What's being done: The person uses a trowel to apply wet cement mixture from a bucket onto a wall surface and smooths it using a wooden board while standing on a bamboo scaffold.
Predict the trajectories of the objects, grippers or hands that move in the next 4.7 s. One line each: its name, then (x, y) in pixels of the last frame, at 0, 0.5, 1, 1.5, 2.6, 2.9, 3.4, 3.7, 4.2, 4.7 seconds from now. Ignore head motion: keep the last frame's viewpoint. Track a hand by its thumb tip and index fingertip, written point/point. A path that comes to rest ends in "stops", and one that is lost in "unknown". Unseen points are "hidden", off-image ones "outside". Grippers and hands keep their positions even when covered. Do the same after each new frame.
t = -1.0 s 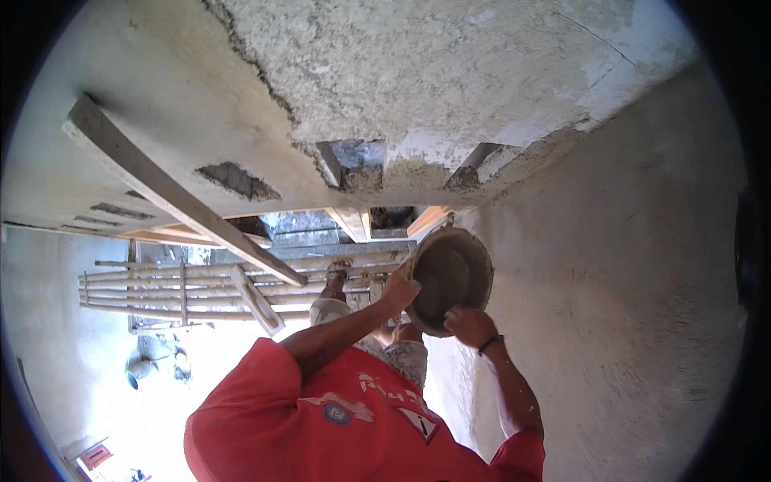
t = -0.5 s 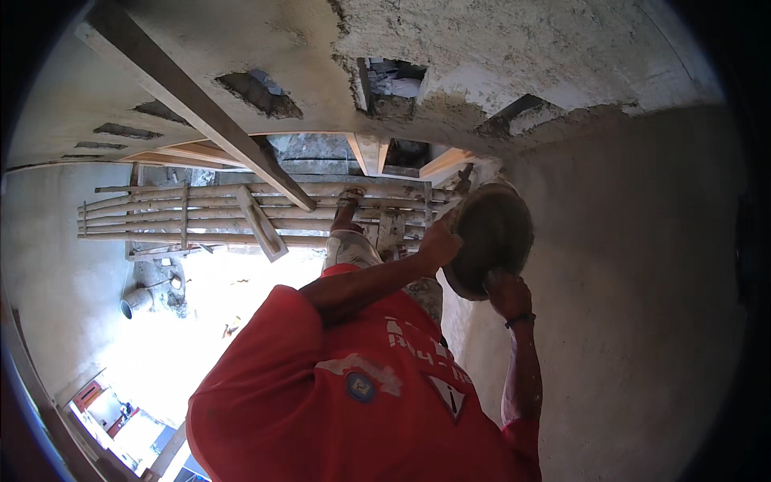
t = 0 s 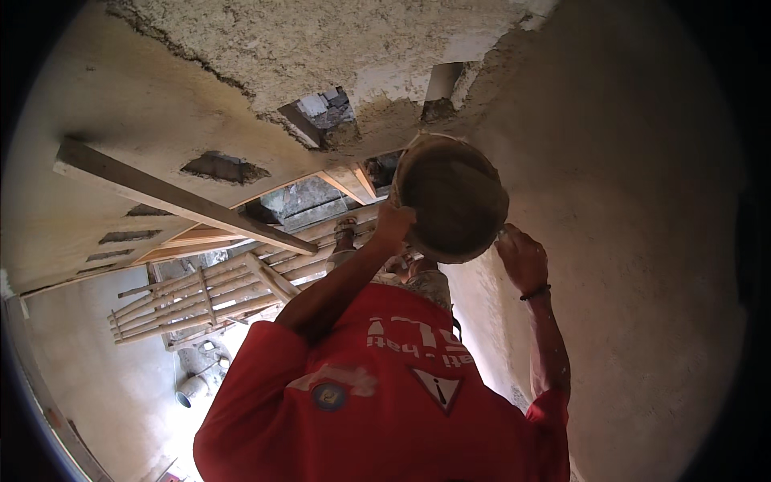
round cement bucket: (449, 199) (376, 192) (325, 219) (309, 215) (340, 218) (360, 221) (365, 218) (371, 207) (384, 185) (385, 168)
metal trowel: (479, 211) (586, 237) (684, 217) (699, 201) (699, 202) (699, 194) (703, 209) (713, 210) (470, 173) (416, 178)
left hand: (411, 219)/(412, 213) (345, 220)/(341, 220) (306, 252)/(305, 246) (293, 247)/(291, 240) (310, 246)/(307, 242) (324, 249)/(323, 247) (335, 244)/(334, 242) (342, 232)/(343, 224) (358, 210)/(354, 195) (362, 197)/(349, 175)
right hand: (500, 242)/(509, 229) (575, 285)/(585, 284) (678, 283)/(687, 281) (715, 247)/(722, 238) (714, 233)/(723, 229) (713, 242)/(726, 222) (715, 244)/(726, 228) (724, 248)/(732, 235) (512, 184)/(510, 166) (448, 173)/(436, 168)

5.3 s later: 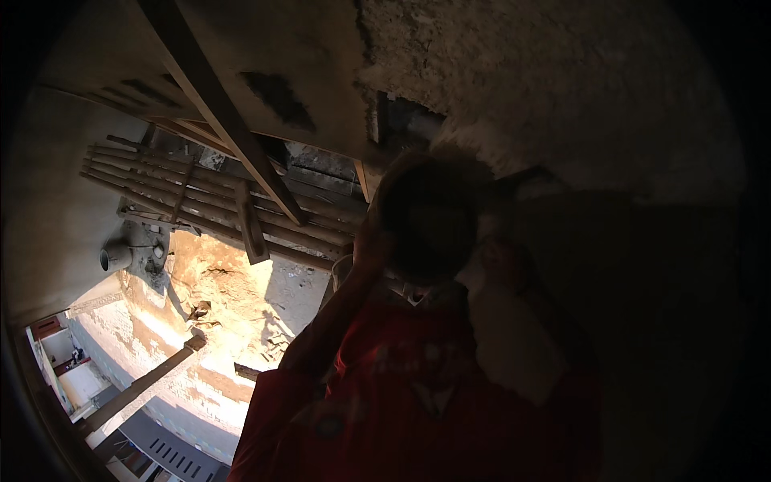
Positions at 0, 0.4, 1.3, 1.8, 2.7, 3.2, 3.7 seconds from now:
round cement bucket: (425, 218) (401, 222) (424, 236) (418, 226) (429, 237) (432, 235) (418, 229)
metal trowel: (448, 235) (430, 244) (445, 247) (438, 238) (459, 230) (451, 256) (444, 257)
left hand: (391, 228)/(387, 205) (372, 246)/(371, 240) (395, 250)/(387, 231) (388, 244)/(378, 231) (399, 255)/(395, 241) (402, 246)/(395, 227) (385, 242)/(379, 228)
right hand: (483, 257)/(486, 241) (495, 259)/(485, 232) (463, 253)/(464, 245) (483, 256)/(478, 237) (505, 242)/(502, 232) (477, 270)/(471, 258) (504, 264)/(497, 247)

